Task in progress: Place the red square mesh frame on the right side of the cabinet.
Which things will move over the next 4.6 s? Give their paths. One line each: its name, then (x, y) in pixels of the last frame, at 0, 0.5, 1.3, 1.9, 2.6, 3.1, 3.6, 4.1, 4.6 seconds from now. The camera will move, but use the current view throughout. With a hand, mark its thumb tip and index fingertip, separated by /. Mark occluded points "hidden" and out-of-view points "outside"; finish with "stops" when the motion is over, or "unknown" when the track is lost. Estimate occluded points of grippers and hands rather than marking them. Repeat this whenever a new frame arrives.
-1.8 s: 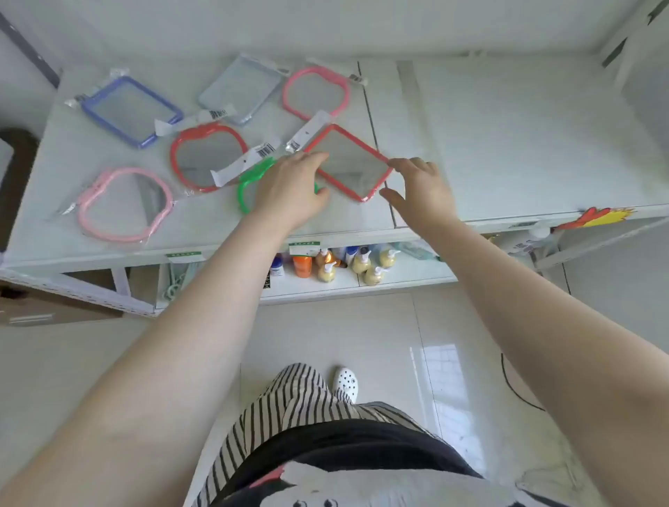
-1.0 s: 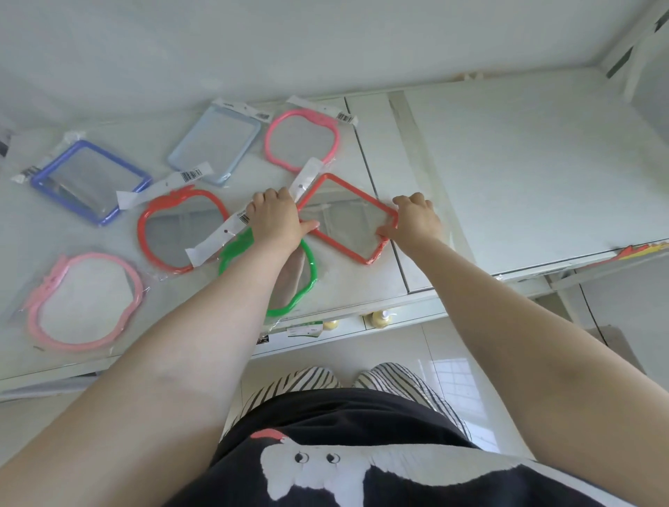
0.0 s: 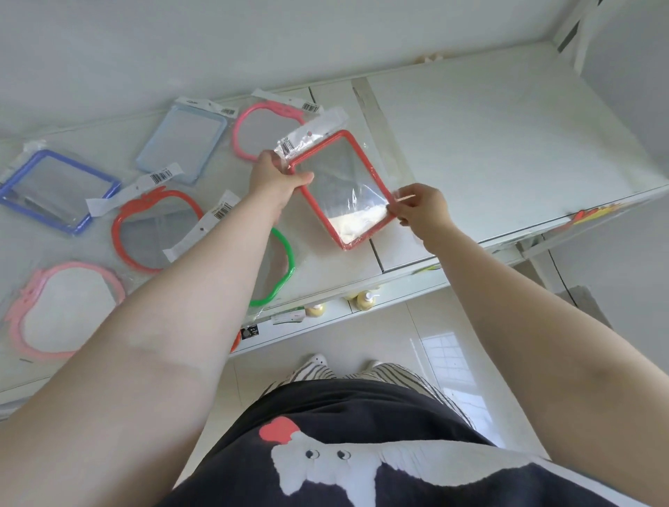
red rectangular frame: (343, 189) (470, 186) (643, 208) (642, 146) (595, 99) (558, 86) (555, 89) stops
left hand: (312, 179)/(291, 165) (447, 230)/(444, 207) (617, 248)/(592, 209) (618, 183)/(596, 156) (589, 133)/(572, 121) (554, 107)/(539, 100) (548, 109)/(536, 101) (585, 109)/(567, 94) (573, 188)/(559, 163)
right hand: (390, 208)/(394, 200) (511, 224)/(505, 225) outside outside (632, 117)/(633, 112) (585, 100)/(584, 97) (584, 101)/(582, 100) (619, 103)/(615, 94) (611, 168)/(597, 149)

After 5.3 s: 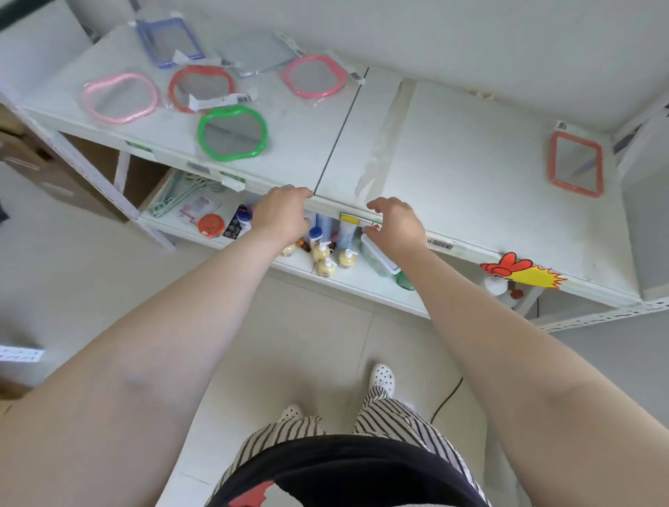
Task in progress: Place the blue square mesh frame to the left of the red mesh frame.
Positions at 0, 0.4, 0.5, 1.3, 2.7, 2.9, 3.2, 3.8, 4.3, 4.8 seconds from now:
blue rectangular frame: (169, 42) (169, 42) (169, 42) (169, 42) (172, 45) (165, 24) outside (126, 18) (160, 110) (279, 266)
left hand: (301, 216)/(309, 191) (255, 181)/(260, 154) (249, 165)/(254, 140) (154, 89)/(164, 77) (155, 56)/(145, 58) (142, 39)/(134, 39) (117, 11)/(106, 4) (84, 39)/(71, 26) (113, 123)/(104, 112) (233, 266)/(234, 258)
right hand: (371, 225)/(371, 203) (313, 184)/(312, 164) (303, 167)/(302, 147) (217, 100)/(222, 83) (194, 53)/(196, 55) (187, 42)/(190, 46) (166, 14)/(172, 11) (145, 58)/(149, 47) (161, 161)/(177, 158) (273, 324)/(281, 319)

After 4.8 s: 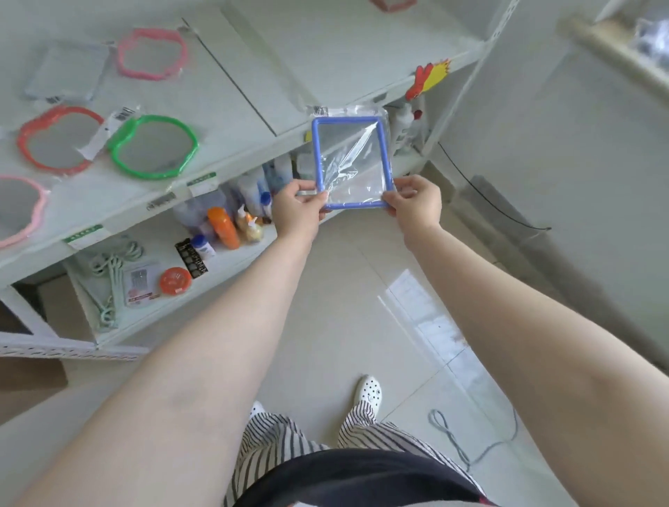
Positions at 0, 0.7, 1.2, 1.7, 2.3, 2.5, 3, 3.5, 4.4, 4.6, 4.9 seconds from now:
red rectangular frame: (393, 3) (393, 3) (393, 3) (393, 3) (393, 3) (393, 3) (393, 3) outside outside outside outside
blue rectangular frame: (352, 162) (451, 90) (459, 33) outside outside outside (353, 11) (349, 8) (350, 2) stops
left hand: (323, 193)/(317, 188) (418, 115)/(415, 110) (433, 56)/(429, 53) (423, 19)/(420, 15) (371, 4)/(362, 7) (360, 9)/(353, 11) (347, 29)/(337, 28) (371, 22)/(329, 5) (370, 11)/outside outside (382, 7)/outside
right hand: (387, 196)/(390, 186) (473, 126)/(476, 119) (481, 64)/(486, 59) (461, 21)/(462, 14) outside (396, 0)/outside (381, 16)/(379, 10) outside outside outside outside

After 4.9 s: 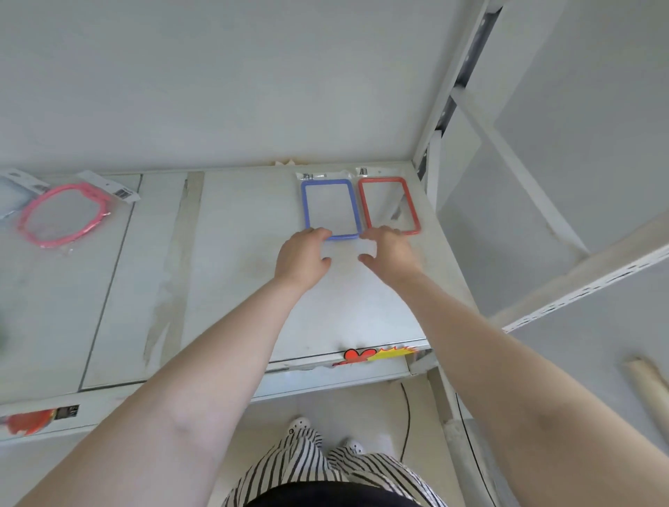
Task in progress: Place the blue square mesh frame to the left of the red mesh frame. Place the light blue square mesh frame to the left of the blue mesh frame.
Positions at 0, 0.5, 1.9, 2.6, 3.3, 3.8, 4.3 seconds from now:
light blue rectangular frame: (13, 199) (13, 199) (13, 199) (13, 199) (13, 199) (18, 206) outside
left hand: (326, 256)/(327, 231) (253, 378)/(257, 343) outside outside outside outside outside
right hand: (362, 254)/(364, 233) (306, 354)/(304, 328) outside outside outside outside outside

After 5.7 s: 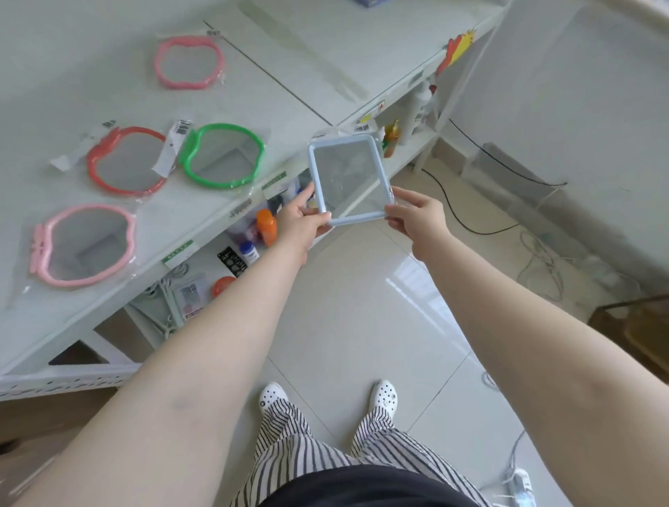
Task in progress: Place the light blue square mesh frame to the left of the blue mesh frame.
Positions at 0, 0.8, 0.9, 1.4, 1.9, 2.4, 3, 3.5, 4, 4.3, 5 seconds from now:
light blue rectangular frame: (350, 179) (463, 99) (471, 83) (469, 32) (438, 11) outside outside (324, 9) stops
left hand: (329, 216)/(313, 185) (449, 124)/(435, 97) (456, 106)/(443, 79) (459, 51)/(445, 28) (446, 25)/(422, 8) (383, 10)/outside (337, 14)/(320, 9) (329, 18)/(317, 15) (353, 14)/(314, 4) (350, 12)/(312, 1) (348, 11)/outside
right hand: (386, 209)/(390, 190) (496, 127)/(498, 113) (504, 106)/(507, 93) (503, 47)/(505, 36) (480, 17)/(473, 8) outside outside (358, 1)/outside outside outside outside

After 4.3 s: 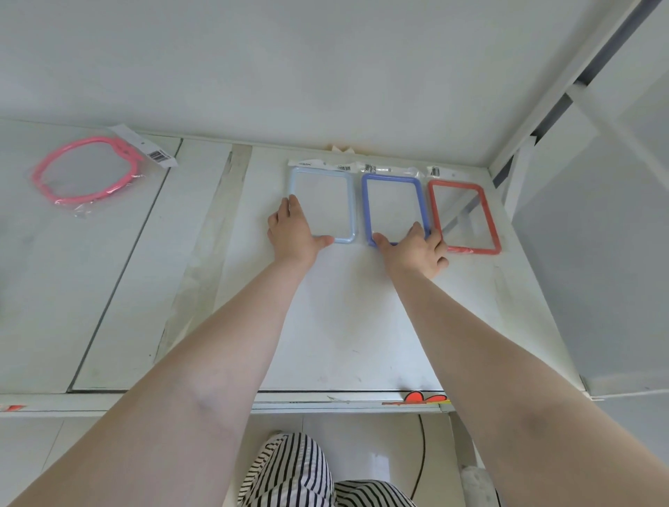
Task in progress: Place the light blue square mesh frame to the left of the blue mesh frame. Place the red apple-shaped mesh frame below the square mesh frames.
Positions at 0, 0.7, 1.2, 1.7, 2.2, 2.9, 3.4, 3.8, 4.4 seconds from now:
left hand: (330, 235)/(287, 195) (325, 232)/(287, 192) (290, 273)/(295, 242) (135, 359)/(161, 308) outside outside outside outside outside
right hand: (378, 232)/(417, 226) (377, 230)/(418, 222) (342, 288)/(355, 251) (215, 355)/(228, 309) outside outside outside outside outside

